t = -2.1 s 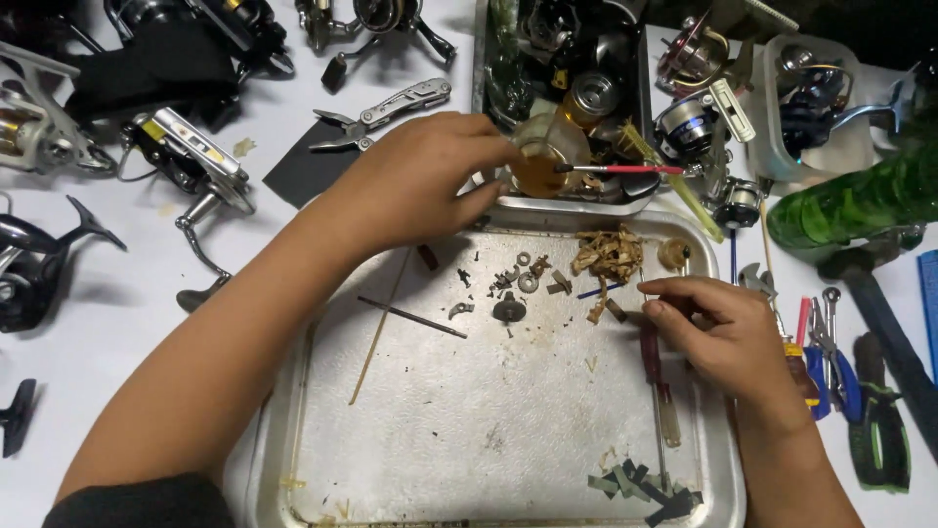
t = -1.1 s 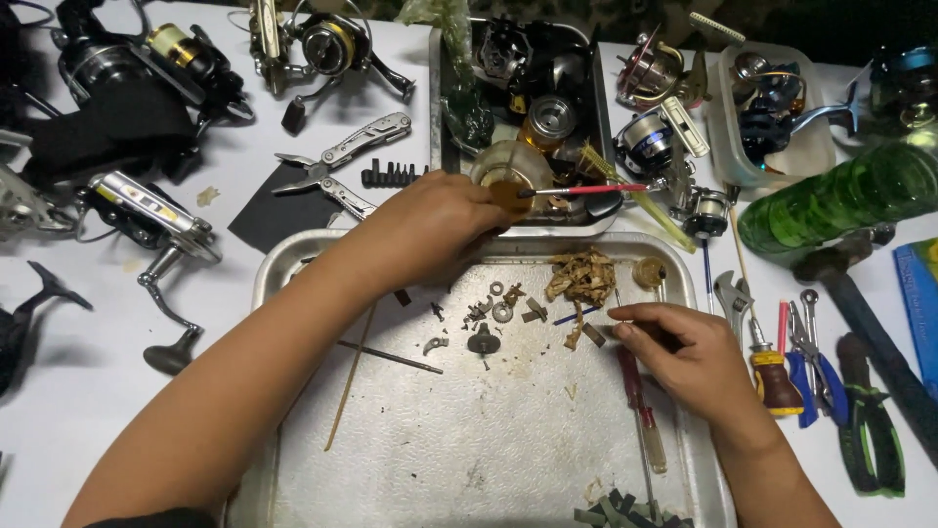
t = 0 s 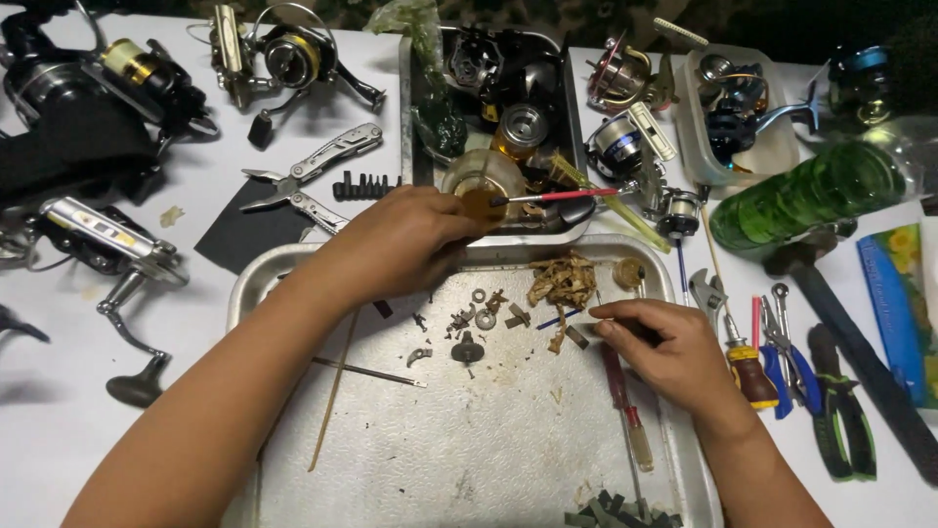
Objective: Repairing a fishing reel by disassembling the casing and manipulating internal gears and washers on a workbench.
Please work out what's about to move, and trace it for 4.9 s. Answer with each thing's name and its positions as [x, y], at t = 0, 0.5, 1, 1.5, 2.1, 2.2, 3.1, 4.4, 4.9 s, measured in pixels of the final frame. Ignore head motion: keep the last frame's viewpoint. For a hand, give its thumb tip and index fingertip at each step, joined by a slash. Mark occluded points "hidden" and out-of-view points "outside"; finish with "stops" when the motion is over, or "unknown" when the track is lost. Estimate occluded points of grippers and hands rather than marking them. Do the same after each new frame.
left hand: [462, 257]/[477, 239] [455, 257]/[473, 240] [453, 260]/[474, 239] [463, 258]/[481, 236] [461, 259]/[478, 237] [456, 256]/[477, 238] [454, 253]/[465, 243] [444, 298]/[439, 297] [446, 286]/[455, 299]
right hand: [600, 325]/[596, 313] [596, 324]/[589, 315] [593, 326]/[586, 319] [593, 336]/[586, 325] [597, 334]/[588, 324] [595, 335]/[588, 326] [603, 323]/[595, 313] [568, 292]/[572, 273] [613, 330]/[613, 301]

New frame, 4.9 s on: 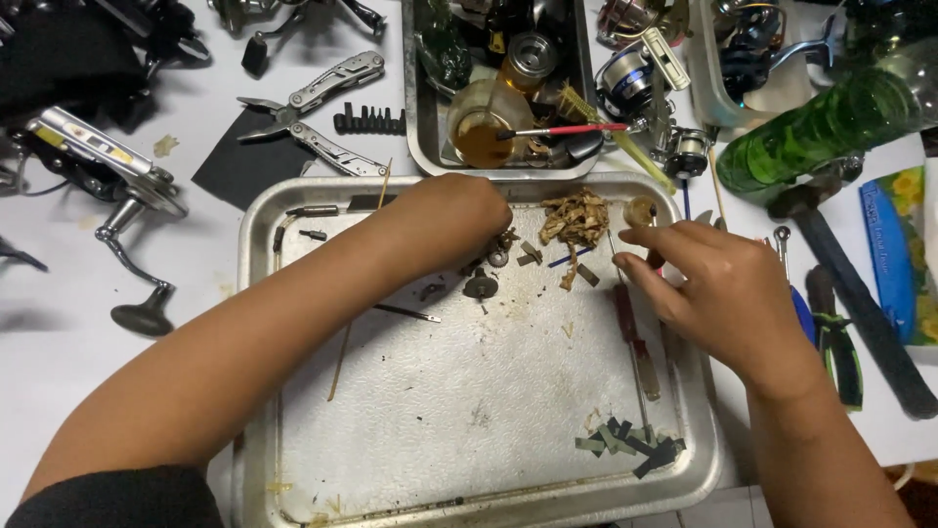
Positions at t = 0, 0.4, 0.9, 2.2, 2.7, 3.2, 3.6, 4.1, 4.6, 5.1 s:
red-handled paintbrush: [561, 131] [561, 131] [561, 131] [561, 131] [561, 131] [561, 131] [561, 131] [538, 133] [586, 130] [559, 108]
small metal ring bearing: hidden hidden hidden [517, 100] [500, 90] [495, 86] [480, 65] [471, 62] [469, 61] [472, 70]
left hand: [453, 225]/[461, 239] [487, 239]/[485, 247] [495, 214]/[501, 214] [512, 106]/[514, 100] [498, 104]/[502, 73] [501, 105]/[497, 66] [488, 81]/[486, 50] [473, 77]/[473, 49] [463, 71]/[468, 38] [471, 80]/[476, 49]
right hand: [624, 260]/[624, 232] [636, 252]/[644, 231] [667, 271]/[667, 247] [515, 113]/[522, 101] [593, 209]/[571, 200] [654, 296]/[666, 297] [645, 226]/[639, 215] [556, 136]/[568, 131] [569, 112]/[556, 70] [540, 121]/[527, 97]

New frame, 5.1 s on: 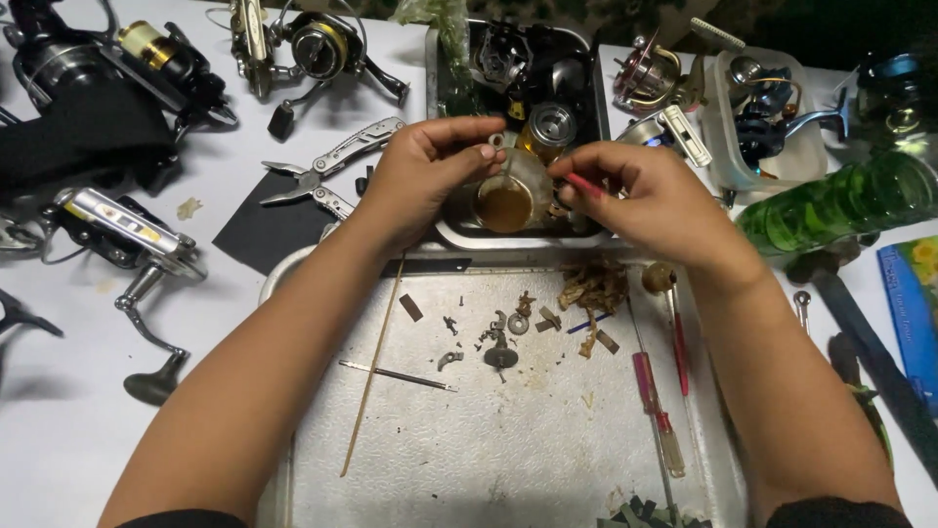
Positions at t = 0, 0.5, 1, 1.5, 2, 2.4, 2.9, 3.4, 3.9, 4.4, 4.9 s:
red-handled paintbrush: [583, 185] [553, 183] [606, 170] [597, 182] [592, 183] [596, 186] [604, 184] [600, 186] [597, 186] [593, 193] [614, 181]
small metal ring bearing: [495, 141] [497, 149] [502, 154] [511, 165] [510, 167] [514, 171] stops
left hand: [495, 155]/[500, 124] [501, 163]/[503, 133] [504, 170]/[508, 139] [513, 182]/[518, 133] [514, 181]/[518, 135] [515, 185]/[523, 144] [516, 188]/[524, 144] [514, 191]/[526, 150] [520, 182]/[535, 169] [513, 186]/[527, 155] [519, 186]/[524, 148]
right hand: [565, 197]/[551, 173] [540, 199]/[540, 188] [579, 169]/[581, 163] [574, 181]/[574, 177] [571, 183]/[572, 179] [571, 183]/[575, 179] [582, 181]/[585, 180] [584, 183]/[582, 180] [570, 179]/[572, 179] [569, 187]/[571, 186] [593, 173]/[597, 170]

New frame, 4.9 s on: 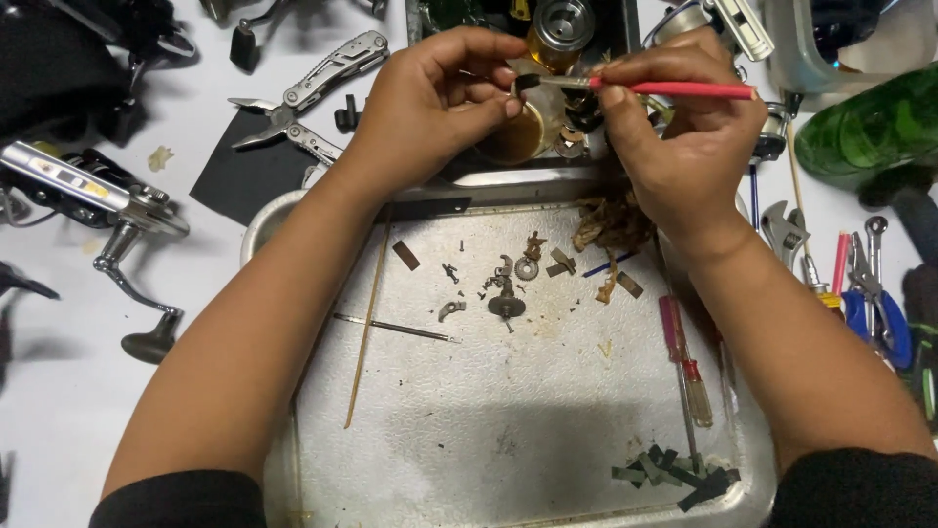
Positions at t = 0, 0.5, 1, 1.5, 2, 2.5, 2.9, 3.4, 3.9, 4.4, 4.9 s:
red-handled paintbrush: [633, 87] [623, 92] [623, 95] [640, 78] [574, 121] [639, 101] [607, 116] stops
right hand: [607, 78]/[612, 73] [599, 86]/[599, 81] [586, 89]/[586, 86] [612, 74]/[616, 69] [548, 133]/[552, 125] [610, 94]/[611, 95] [579, 111]/[576, 111] [583, 117]/[583, 109] [583, 109]/[584, 104] [580, 114]/[582, 114] [579, 105]/[581, 108]

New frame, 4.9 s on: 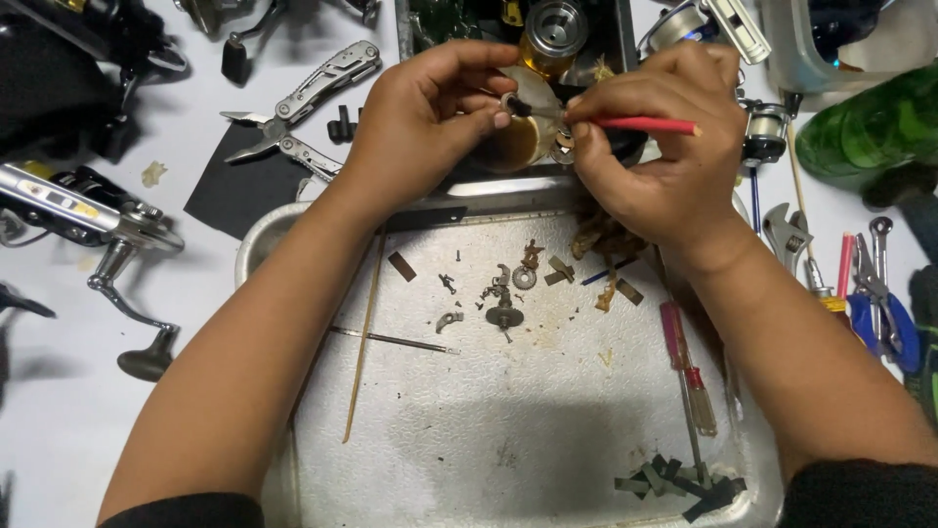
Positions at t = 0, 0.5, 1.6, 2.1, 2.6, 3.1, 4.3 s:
left hand: [508, 117]/[515, 56] [506, 116]/[514, 55] [503, 111]/[515, 47] [506, 112]/[515, 49] [504, 114]/[517, 51] [506, 106]/[507, 66] [508, 106]/[500, 41]
right hand: [574, 114]/[575, 116] [584, 103]/[585, 93] [589, 110]/[582, 104] [570, 111]/[570, 108] [572, 114]/[570, 113] [578, 108]/[580, 108] [580, 95]/[585, 93]

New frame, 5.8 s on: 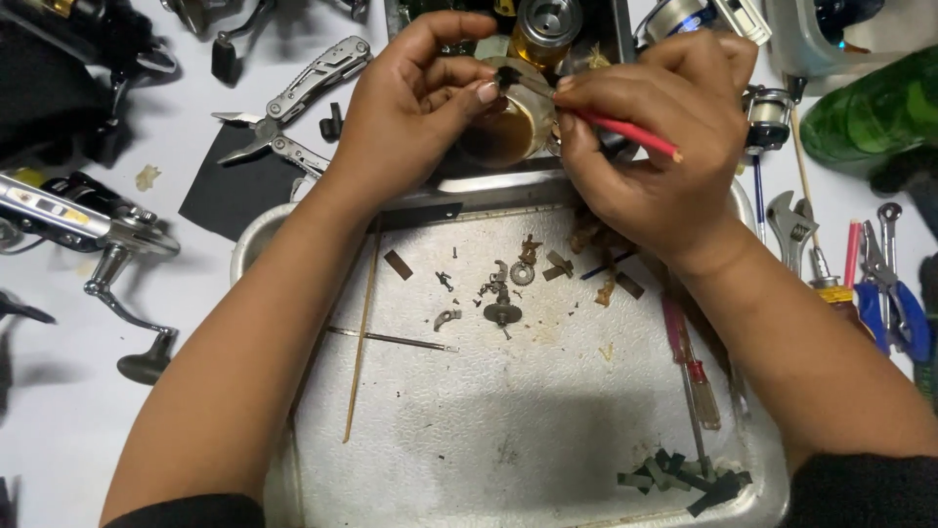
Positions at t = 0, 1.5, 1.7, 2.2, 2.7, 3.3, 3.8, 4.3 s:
red-handled paintbrush: [591, 114] [605, 104] [600, 101] [609, 102] [599, 102] [605, 106] [603, 108] [623, 93]
left hand: [498, 92]/[487, 29] [490, 82]/[488, 65] [494, 98]/[494, 57] [491, 89]/[498, 64] [492, 90]/[501, 60] [494, 91]/[503, 63] [489, 86]/[494, 62] [490, 93]/[492, 68]
right hand: [569, 107]/[565, 95] [579, 97]/[577, 91] [571, 96]/[571, 88] [580, 95]/[581, 85] [578, 95]/[575, 85] [572, 99]/[577, 86] [572, 104]/[576, 93] [588, 87]/[591, 88]

